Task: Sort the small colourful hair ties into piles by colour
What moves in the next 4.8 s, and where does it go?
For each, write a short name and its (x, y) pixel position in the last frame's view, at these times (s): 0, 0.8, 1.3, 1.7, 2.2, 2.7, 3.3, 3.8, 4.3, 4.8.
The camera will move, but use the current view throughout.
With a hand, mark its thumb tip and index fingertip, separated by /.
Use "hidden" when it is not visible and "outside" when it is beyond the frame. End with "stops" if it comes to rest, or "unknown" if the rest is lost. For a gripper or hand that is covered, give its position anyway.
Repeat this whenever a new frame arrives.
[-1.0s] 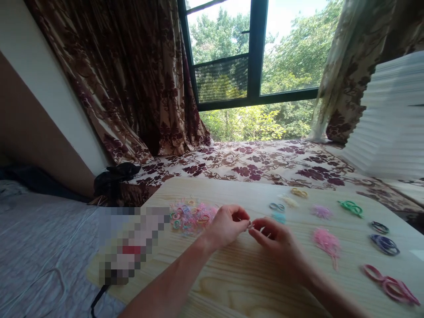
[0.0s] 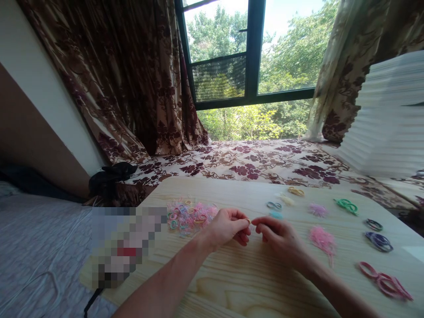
yellow hair tie: (248, 221) (239, 218) (241, 218) (241, 218) (243, 217) (243, 217) (250, 221) stops
left hand: (252, 224)/(250, 223) (241, 221)/(244, 221) (243, 221)/(245, 222) (243, 221)/(245, 221) (246, 220)/(247, 221) (250, 219)/(248, 221) (257, 225)/(254, 224) (259, 227)/(254, 226) (259, 231)/(254, 224) (259, 231)/(254, 224)
right hand: (259, 224)/(249, 224) (252, 238)/(248, 241) (257, 236)/(256, 245) (278, 211)/(282, 221) (324, 207)/(323, 212) (318, 200)/(314, 201) (260, 224)/(254, 225) (258, 226)/(256, 232) (255, 225)/(255, 231) (259, 228)/(255, 232)

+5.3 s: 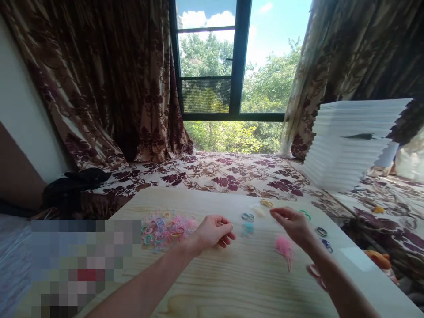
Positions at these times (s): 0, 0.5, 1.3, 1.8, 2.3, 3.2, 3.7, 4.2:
yellow hair tie: (224, 231) (224, 229) (223, 230) (224, 237) (226, 239) stops
left hand: (236, 227)/(231, 229) (228, 227)/(228, 233) (226, 229)/(228, 231) (230, 236)/(229, 232) (228, 239)/(228, 233) (229, 234)/(229, 237) (233, 230)/(230, 244) (232, 236)/(230, 242)
right hand: (270, 211)/(267, 214) (284, 217)/(282, 218) (259, 215)/(257, 214) (226, 235)/(230, 236) (229, 235)/(232, 238) (232, 239)/(228, 244) (231, 233)/(229, 239) (230, 233)/(229, 238)

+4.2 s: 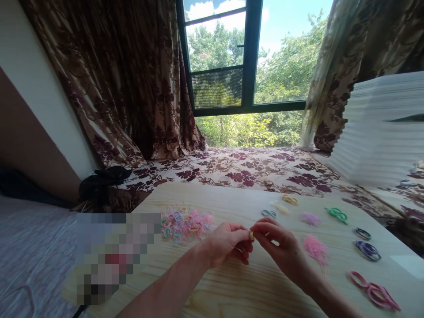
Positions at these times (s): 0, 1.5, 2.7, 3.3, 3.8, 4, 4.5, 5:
yellow hair tie: (252, 236) (248, 231) (291, 200) stops
left hand: (254, 234)/(251, 241) (246, 229)/(246, 237) (236, 215)/(238, 219) (206, 211)/(210, 214) (197, 221)/(199, 223) (196, 229)/(199, 229) (206, 215)/(208, 217) (239, 231)/(241, 239)
right hand: (252, 232)/(251, 237) (255, 235)/(246, 231) (301, 200)/(294, 198) (253, 235)/(247, 236) (252, 240)/(246, 241) stops

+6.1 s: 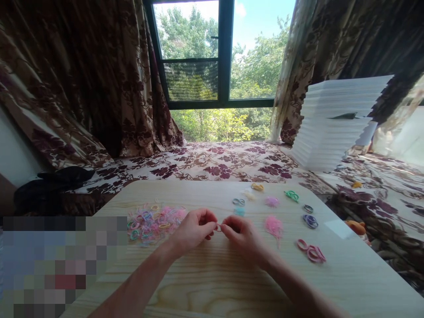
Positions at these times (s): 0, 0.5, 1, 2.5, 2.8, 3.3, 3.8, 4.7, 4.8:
small pink hair tie: (219, 227) (218, 227) (219, 228) (308, 238) stops
pink hair tie: (313, 254) (313, 254) (313, 254) (313, 254) (313, 254) (313, 254) (318, 257) (317, 258) (320, 260)
right hand: (221, 224)/(222, 234) (221, 221)/(222, 230) (220, 223)/(220, 231) (307, 233)/(311, 241) (308, 232)/(314, 243) (314, 251)/(325, 261) (324, 253)/(328, 263) (319, 258)/(327, 275) (321, 262)/(327, 277)

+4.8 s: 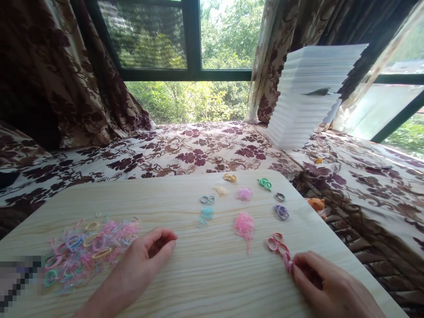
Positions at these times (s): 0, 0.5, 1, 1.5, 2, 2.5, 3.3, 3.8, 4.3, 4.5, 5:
small pink hair tie: (278, 237) (278, 237) (289, 240) (303, 243) (298, 234) (298, 234) hidden hidden hidden hidden (301, 237)
dusty rose hair tie: (272, 244) (272, 244) (272, 244) (272, 244) (272, 244) (272, 244) (273, 239) (282, 245) (277, 243) (275, 234) (272, 236)
dusty rose hair tie: (284, 252) (284, 252) (284, 252) (284, 252) (284, 252) (284, 252) (274, 245) (284, 248) (279, 244) (277, 233) (276, 233)
pink hair tie: (290, 264) (281, 255) (271, 255) (304, 253) (301, 257) (301, 257) (301, 257) (301, 257) (301, 257) (301, 257) (304, 249)
right hand: (290, 265)/(295, 277) (280, 251)/(274, 252) (279, 250)/(279, 262) (302, 242)/(304, 250) (311, 245)/(312, 250) (309, 241)/(304, 244) (272, 234)/(274, 246) (281, 237)/(284, 244) (280, 243)/(282, 250) (277, 227)/(275, 230) (302, 249)/(293, 234)

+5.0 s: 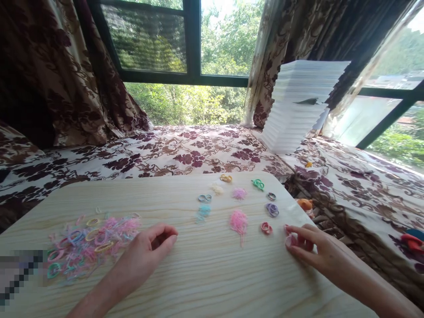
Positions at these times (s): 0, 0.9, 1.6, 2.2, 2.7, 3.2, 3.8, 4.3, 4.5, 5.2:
small pink hair tie: (289, 231) (250, 245) (263, 243) (263, 243) (263, 243) (263, 243) (263, 243) (263, 243) hidden hidden
pink hair tie: (291, 241) (251, 250) (263, 253) (263, 253) (263, 253) (263, 253) (263, 253) (263, 253) hidden hidden
pink hair tie: (293, 238) (253, 248) (265, 248) (265, 248) (265, 248) (265, 248) (265, 248) (265, 248) hidden hidden
left hand: (176, 237)/(178, 239) (176, 237)/(178, 240) (176, 236)/(177, 240) (177, 235)/(178, 239) (174, 229)/(176, 232) (165, 219)/(166, 223) (161, 217)/(164, 218) (138, 216)/(145, 215) (108, 217)/(119, 217) (99, 248)/(105, 247)
right hand: (289, 242)/(282, 230) (256, 245)/(250, 248) (270, 227)/(267, 231) (273, 237)/(269, 240) (229, 241)/(223, 249) (266, 228)/(261, 231) (258, 200)/(250, 198) (181, 228)/(178, 231) (177, 231)/(177, 231) (178, 231)/(178, 229)

